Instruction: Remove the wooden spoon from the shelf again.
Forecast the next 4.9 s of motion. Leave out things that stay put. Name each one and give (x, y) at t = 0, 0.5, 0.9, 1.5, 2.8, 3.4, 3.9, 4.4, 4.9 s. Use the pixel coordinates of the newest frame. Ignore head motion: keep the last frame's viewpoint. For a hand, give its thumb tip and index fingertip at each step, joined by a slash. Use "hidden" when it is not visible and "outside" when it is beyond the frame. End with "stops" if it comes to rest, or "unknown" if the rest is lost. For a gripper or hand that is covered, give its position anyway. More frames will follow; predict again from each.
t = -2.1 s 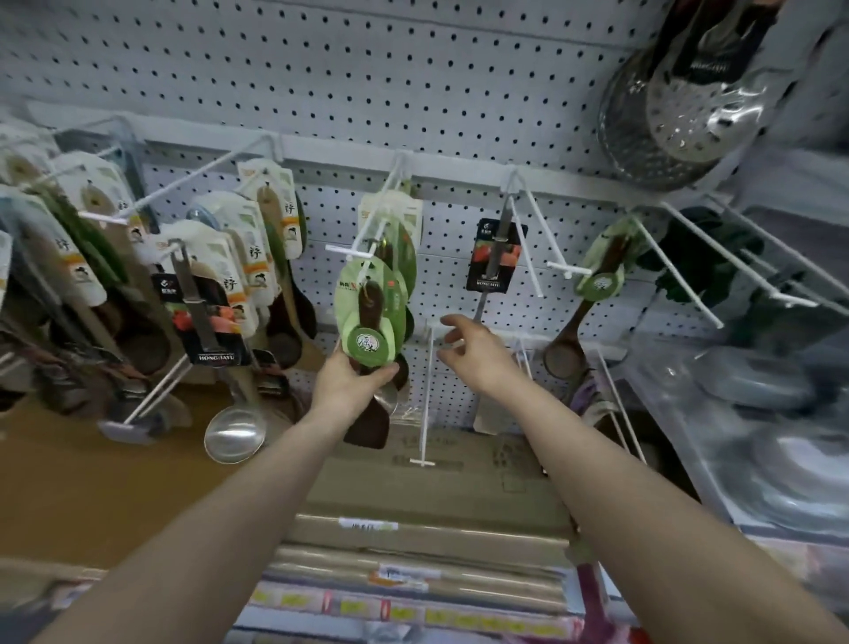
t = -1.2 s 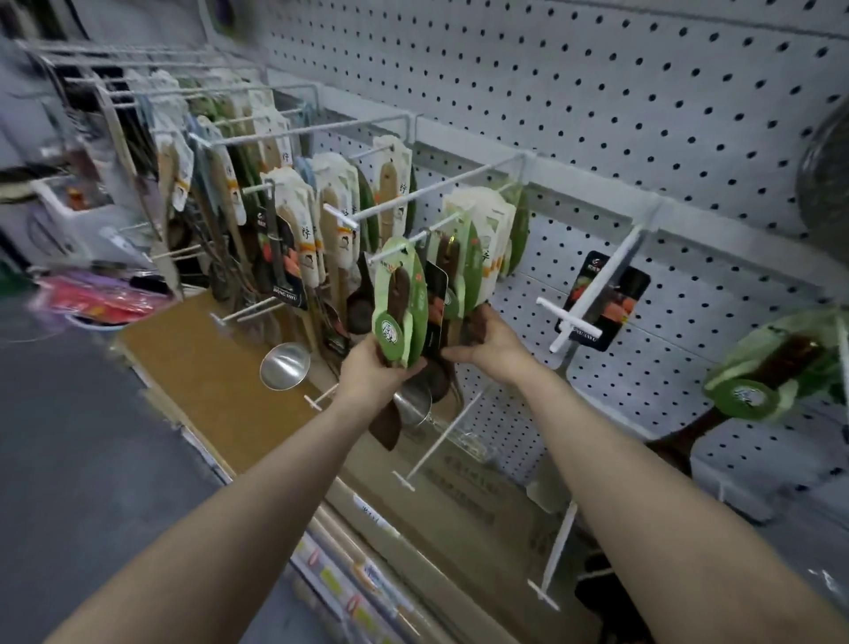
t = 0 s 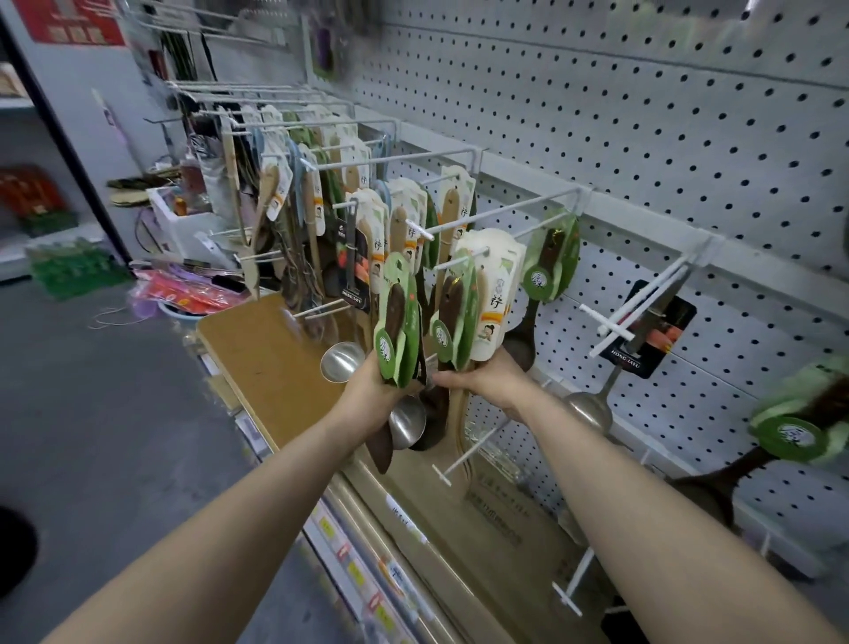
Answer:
bunch of green-carded dark spatulas and steel ladle: (395, 367) (315, 374) (241, 371) outside outside outside (22, 109) (101, 133) (142, 155)
bunch of pale wooden spatulas and dark wooden ladles: (463, 365) (427, 393) (345, 395) (69, 297) outside (30, 124) (97, 132) (155, 156) (190, 182)
left hand: (425, 380)/(428, 366) (343, 393)/(336, 374) (268, 389)/(262, 378) outside outside outside (38, 111)/(31, 107) (108, 134)/(108, 136) (149, 157)/(142, 153)
right hand: (428, 379)/(440, 349) (389, 398)/(412, 362) (292, 410)/(331, 363) outside/(43, 271) outside outside/(6, 106) (61, 108)/(74, 111) (121, 126)/(133, 131) (159, 148)/(176, 154)

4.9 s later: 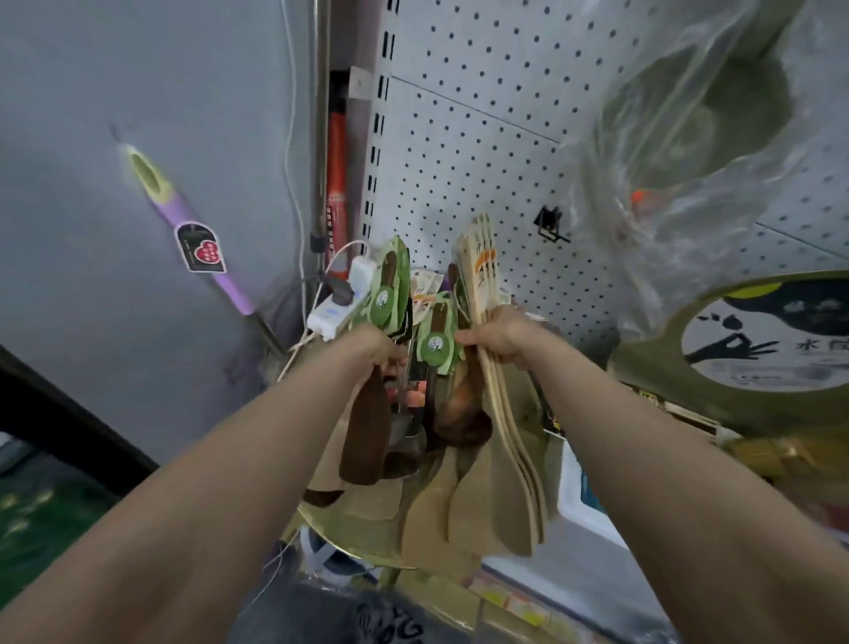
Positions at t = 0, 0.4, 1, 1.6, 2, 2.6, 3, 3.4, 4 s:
bunch of green-carded dark spatulas and steel ladle: (379, 356) (400, 363) (391, 361) (395, 373) (387, 378) (439, 350) (452, 363) (503, 371) (552, 438)
bunch of pale wooden spatulas and dark wooden ladles: (491, 374) (495, 394) (499, 401) (485, 406) (483, 405) (487, 416) stops
left hand: (398, 353)/(396, 358) (418, 355)/(419, 346) (405, 362)/(397, 358) (380, 377)/(395, 349) (374, 390)/(383, 350) (443, 327)/(440, 310) (446, 369)/(443, 360) (461, 377)/(455, 347) (706, 456)/(703, 375)
right hand: (453, 333)/(478, 327) (448, 340)/(469, 340) (482, 350)/(497, 345) (498, 355)/(514, 340) (480, 364)/(492, 345) (487, 339)/(484, 321) (494, 351)/(491, 336) (506, 366)/(503, 347) (758, 482)/(763, 432)

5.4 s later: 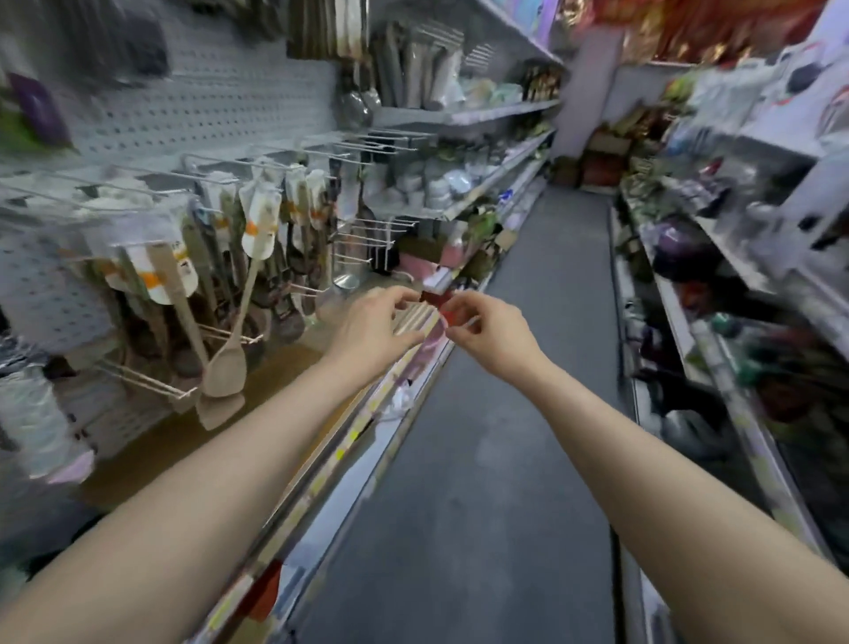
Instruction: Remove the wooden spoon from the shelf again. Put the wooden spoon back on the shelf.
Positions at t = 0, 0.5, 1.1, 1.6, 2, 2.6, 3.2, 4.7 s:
left hand: (424, 334)/(419, 296) (492, 257)/(491, 234) (508, 218)/(503, 206) (392, 216)/(384, 207) (352, 241)/(330, 236) (329, 237)/(310, 248) (324, 240)/(313, 245) (332, 240)/(318, 242)
right hand: (446, 328)/(443, 314) (502, 259)/(500, 247) (510, 224)/(507, 217) (402, 221)/(395, 215) (360, 218)/(350, 212) (323, 228)/(301, 217) (306, 241)/(287, 237) (306, 239)/(280, 230)

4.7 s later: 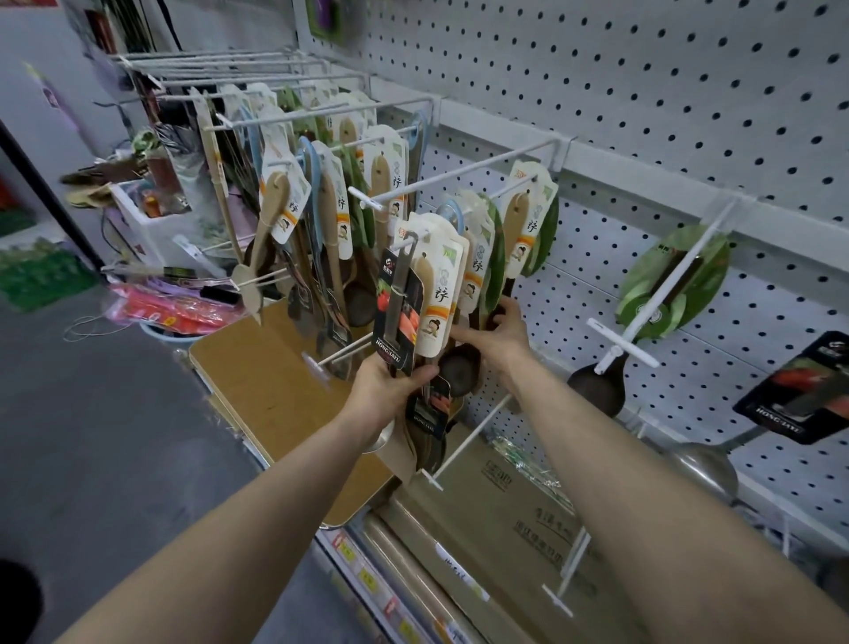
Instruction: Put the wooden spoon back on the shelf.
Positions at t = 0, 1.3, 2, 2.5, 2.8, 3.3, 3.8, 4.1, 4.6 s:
bunch of black-carded steel ladles and pale spatulas: (406, 356) (323, 400) outside outside outside outside outside outside outside
bunch of white-carded wooden spatulas and dark spoon: (475, 323) (412, 377) (75, 395) outside outside outside outside outside outside
left hand: (436, 368)/(428, 344) (359, 413)/(360, 386) outside outside outside outside outside outside outside
right hand: (443, 325)/(491, 297) (373, 388)/(392, 353) outside/(46, 359) outside outside outside outside outside outside

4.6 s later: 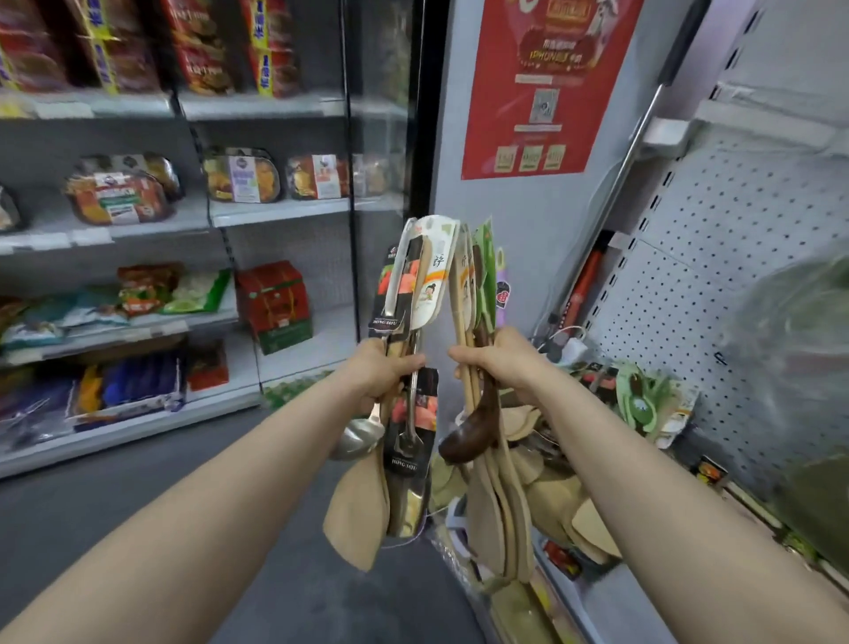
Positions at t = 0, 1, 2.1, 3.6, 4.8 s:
bunch of black-carded steel ladles and pale spatulas: (391, 382) (528, 353) (554, 389) (544, 379) (511, 341)
bunch of white-carded wooden spatulas and dark spoon: (482, 392) (594, 401) (607, 410) (591, 391) (558, 373)
left hand: (428, 356)/(415, 363) (568, 344)/(555, 343) (581, 385)/(580, 386) (548, 386)/(547, 389) (798, 533)/outside
right hand: (446, 350)/(458, 355) (604, 381)/(616, 394) (618, 395)/(639, 411) (602, 403)/(627, 412) outside

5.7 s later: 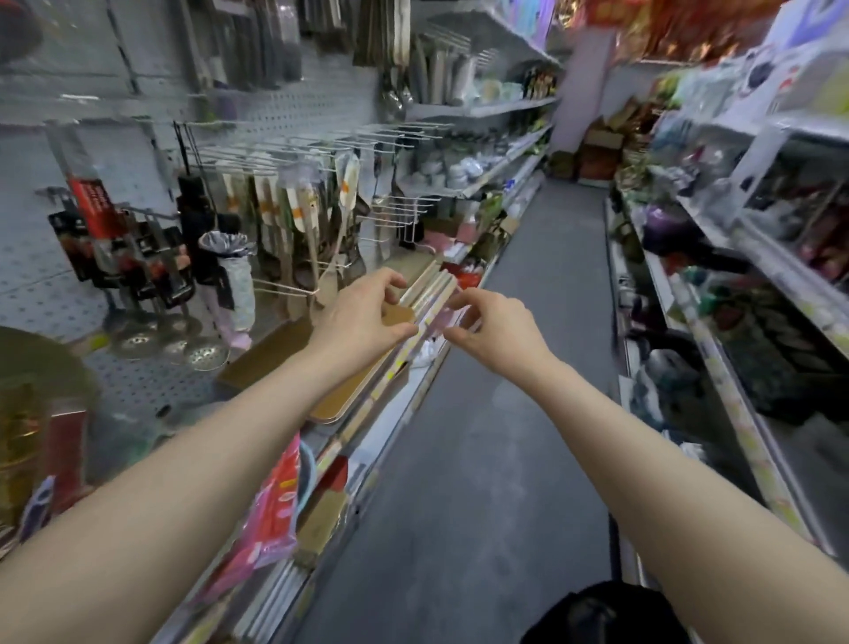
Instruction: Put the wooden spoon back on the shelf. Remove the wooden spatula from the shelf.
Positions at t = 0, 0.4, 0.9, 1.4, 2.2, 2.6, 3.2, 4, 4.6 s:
left hand: (421, 325)/(408, 286) (461, 244)/(454, 219) (506, 220)/(499, 202) (470, 203)/(460, 189) (357, 218)/(342, 207) (353, 217)/(356, 221) (371, 225)/(371, 227) (352, 213)/(342, 214) (357, 211)/(349, 210)
right hand: (446, 326)/(449, 307) (480, 253)/(484, 240) (518, 221)/(518, 213) (481, 203)/(479, 197) (376, 212)/(368, 209) (382, 215)/(371, 212) (379, 215)/(373, 211) (346, 214)/(324, 204) (340, 212)/(333, 208)

